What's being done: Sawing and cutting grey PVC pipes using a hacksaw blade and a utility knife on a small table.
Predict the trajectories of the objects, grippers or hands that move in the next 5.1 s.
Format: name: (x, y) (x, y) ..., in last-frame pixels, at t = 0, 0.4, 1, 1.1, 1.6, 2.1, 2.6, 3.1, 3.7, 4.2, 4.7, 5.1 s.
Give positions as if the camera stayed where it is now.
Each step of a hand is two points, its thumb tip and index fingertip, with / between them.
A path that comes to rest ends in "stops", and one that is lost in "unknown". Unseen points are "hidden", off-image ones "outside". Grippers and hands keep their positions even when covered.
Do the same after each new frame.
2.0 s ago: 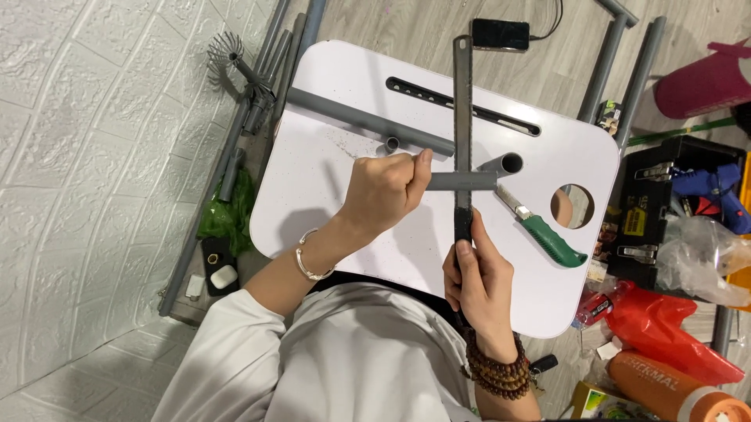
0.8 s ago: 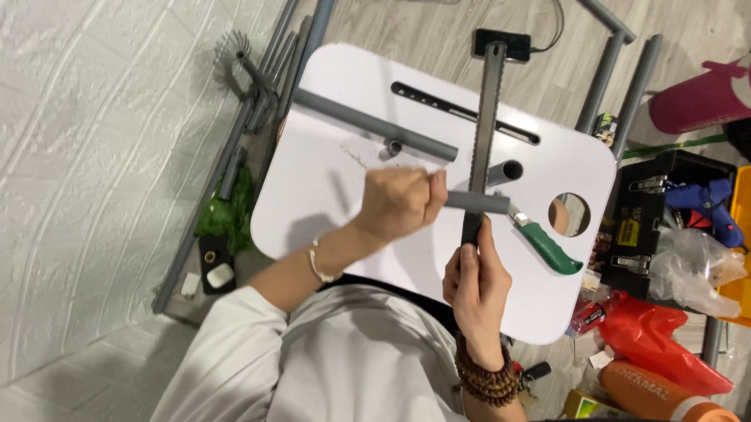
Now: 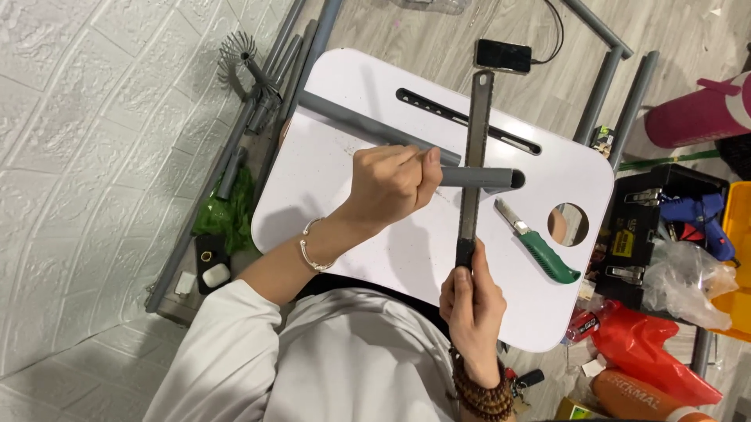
hacksaw blade with black handle: (472, 193) (489, 165) (490, 170) (490, 168) (533, 218) (481, 226) (470, 237) (506, 226) (496, 216) (478, 226) (504, 212) (508, 198)
short grey PVC pipe: (455, 176) (460, 205) (461, 212) (462, 212) (421, 207) (428, 225) (425, 225) (441, 238) (441, 237) (449, 237) (441, 224) (444, 233)
left hand: (430, 145)/(417, 178) (443, 176)/(434, 194) (451, 182)/(436, 199) (459, 184)/(436, 206) (420, 175)/(402, 219) (429, 189)/(413, 233) (426, 191)/(418, 233) (443, 234)/(426, 264) (442, 228)/(428, 263) (441, 237)/(432, 263) (453, 245)/(457, 219) (453, 249)/(460, 226)
right hand: (460, 271)/(472, 233) (469, 261)/(488, 223) (473, 263)/(487, 226) (478, 261)/(491, 225) (517, 283)/(525, 264) (488, 287)/(490, 271) (486, 291)/(491, 276) (501, 311)/(509, 278) (488, 306)/(499, 272) (475, 298)/(486, 271) (490, 296)/(500, 259) (478, 284)/(500, 243)

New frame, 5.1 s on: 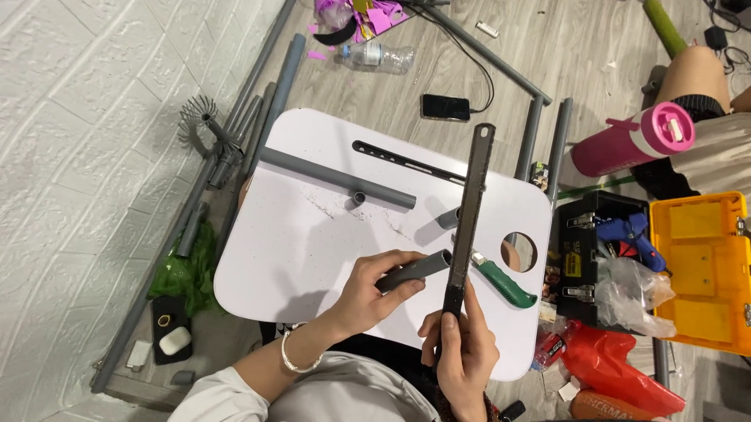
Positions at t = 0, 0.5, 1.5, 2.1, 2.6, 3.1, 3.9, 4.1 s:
hacksaw blade with black handle: (465, 232) (460, 227) (454, 235) (455, 241) (451, 243) (442, 261) (451, 255) (450, 254)
short grey PVC pipe: (411, 272) (411, 270) (422, 282) (419, 285) (416, 286) (419, 298) (422, 285) (421, 284)
left hand: (421, 287)/(425, 264) (424, 281)/(428, 256) (428, 295)/(433, 278) (429, 298)/(428, 276) (428, 296)/(424, 272) (434, 310)/(432, 286) (414, 298)/(407, 279) (414, 300)/(409, 278)
right hand: (449, 317)/(464, 276) (443, 308)/(460, 268) (434, 313)/(450, 277) (433, 318)/(451, 283) (432, 317)/(451, 286) (435, 333)/(451, 302) (448, 330)/(453, 293) (447, 331)/(453, 293)

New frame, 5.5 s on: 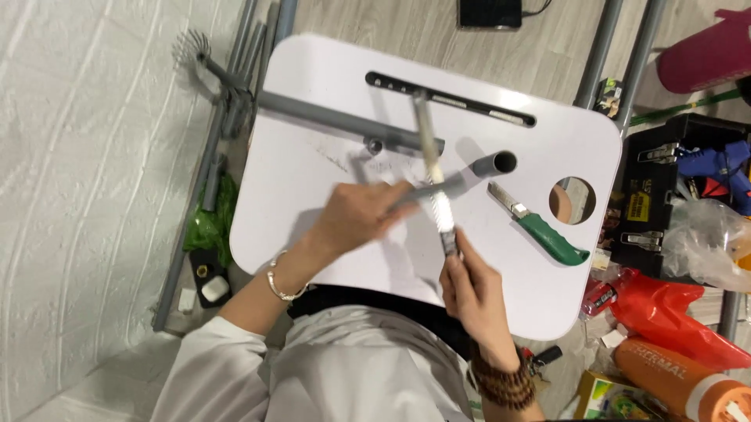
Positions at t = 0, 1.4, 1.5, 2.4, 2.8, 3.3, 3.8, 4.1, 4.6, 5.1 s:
hacksaw blade with black handle: (438, 188) (444, 179) (440, 199) (464, 188) (447, 189) (447, 187) (443, 187) (450, 188) (452, 184) (442, 190)
short grey PVC pipe: (420, 195) (427, 189) (414, 175) (446, 230) (430, 203) (430, 194) (425, 186) (433, 199) (441, 218) (425, 205)
left hand: (414, 209)/(411, 180) (418, 202)/(417, 183) (408, 189)/(401, 166) (440, 242)/(436, 216) (419, 219)/(417, 188) (417, 210)/(415, 186) (414, 202)/(411, 173) (425, 215)/(418, 190) (434, 235)/(424, 209) (416, 224)/(415, 197)
right hand: (457, 260)/(454, 232) (459, 269)/(458, 232) (456, 287)/(453, 250) (465, 282)/(470, 242) (456, 283)/(460, 244) (462, 277)/(463, 241) (465, 275)/(462, 239) (466, 276)/(467, 240) (467, 273)/(468, 237) (457, 280)/(461, 242)

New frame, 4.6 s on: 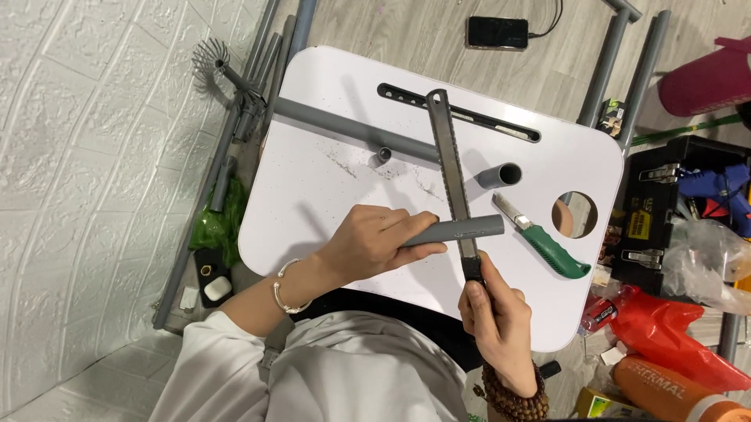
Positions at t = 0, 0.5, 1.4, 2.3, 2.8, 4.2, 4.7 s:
hacksaw blade with black handle: (458, 199) (448, 205) (449, 200) (457, 208) (448, 201) (451, 209) (448, 213)
short grey PVC pipe: (447, 231) (432, 218) (437, 217) (443, 227) (432, 216) (434, 223) (431, 212)
left hand: (441, 247)/(432, 222) (423, 236)/(423, 210) (433, 231)/(421, 209) (438, 243)/(430, 218) (432, 234)/(428, 210) (428, 241)/(416, 217) (425, 229)/(415, 205)

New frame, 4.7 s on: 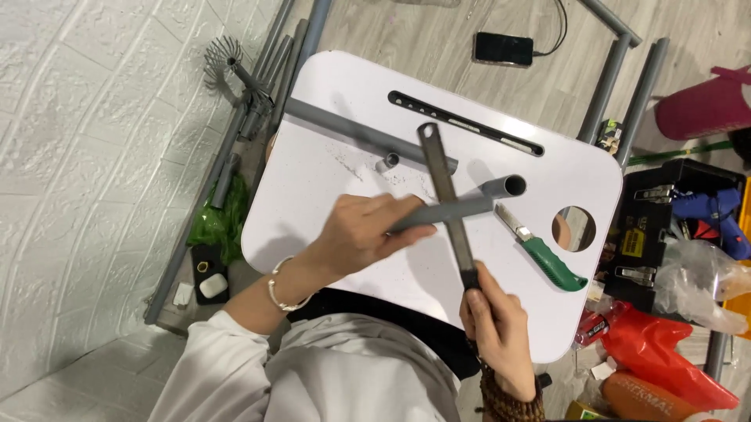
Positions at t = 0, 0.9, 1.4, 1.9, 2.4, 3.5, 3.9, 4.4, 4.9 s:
hacksaw blade with black handle: (452, 217) (455, 191) (447, 192) (446, 193) (446, 194) (493, 191) (491, 189) (486, 197) (510, 212)
short grey PVC pipe: (438, 213) (447, 221) (440, 221) (440, 223) (441, 223) (431, 225) (435, 232) (443, 241) (455, 255)
left hand: (431, 230)/(423, 206) (434, 234)/(437, 214) (431, 238)/(432, 214) (430, 235)/(432, 216) (428, 232)/(434, 218) (424, 243)/(426, 219) (435, 254)/(428, 223) (441, 257)/(443, 227) (451, 272)/(456, 240)
right hand: (471, 295)/(467, 261) (472, 274)/(472, 239) (464, 275)/(464, 236) (463, 273)/(463, 236) (466, 272)/(464, 236) (476, 281)/(493, 240) (467, 278)/(488, 236) (459, 284)/(479, 247) (475, 289)/(490, 258)

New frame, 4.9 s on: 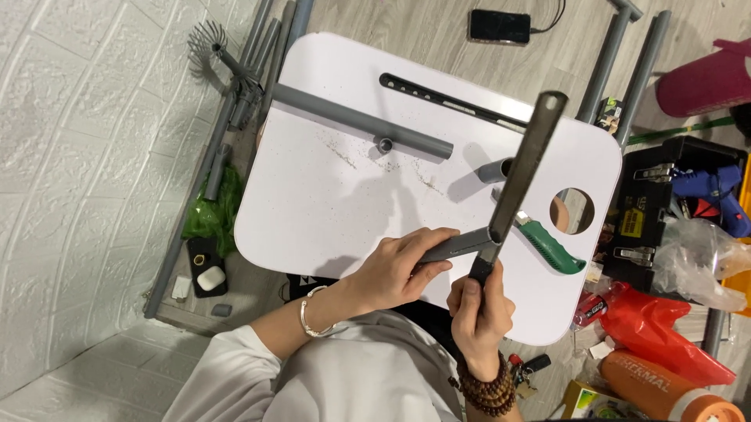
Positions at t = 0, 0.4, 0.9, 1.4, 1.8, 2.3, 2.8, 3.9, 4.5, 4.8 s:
hacksaw blade with black handle: (508, 202) (459, 205) (455, 198) (450, 185) (441, 207) (444, 203) (453, 219) (447, 199) stops
short grey PVC pipe: (452, 247) (447, 248) (442, 227) (440, 222) (420, 196) (427, 199) (436, 222) (439, 231) (446, 240) (446, 239)
left hand: (448, 264)/(452, 232) (441, 265)/(442, 239) (436, 244)/(434, 215) (438, 236)/(430, 213) (414, 210)/(411, 190) (425, 213)/(417, 192) (431, 234)/(422, 208) (438, 246)/(430, 224) (444, 252)/(435, 234) (443, 253)/(437, 229)
right hand: (473, 280)/(487, 249) (472, 285)/(470, 253) (471, 283)/(468, 248) (471, 267)/(467, 236) (468, 281)/(460, 250) (468, 279)/(461, 248) (471, 294)/(467, 262) (472, 279)/(467, 246) stops

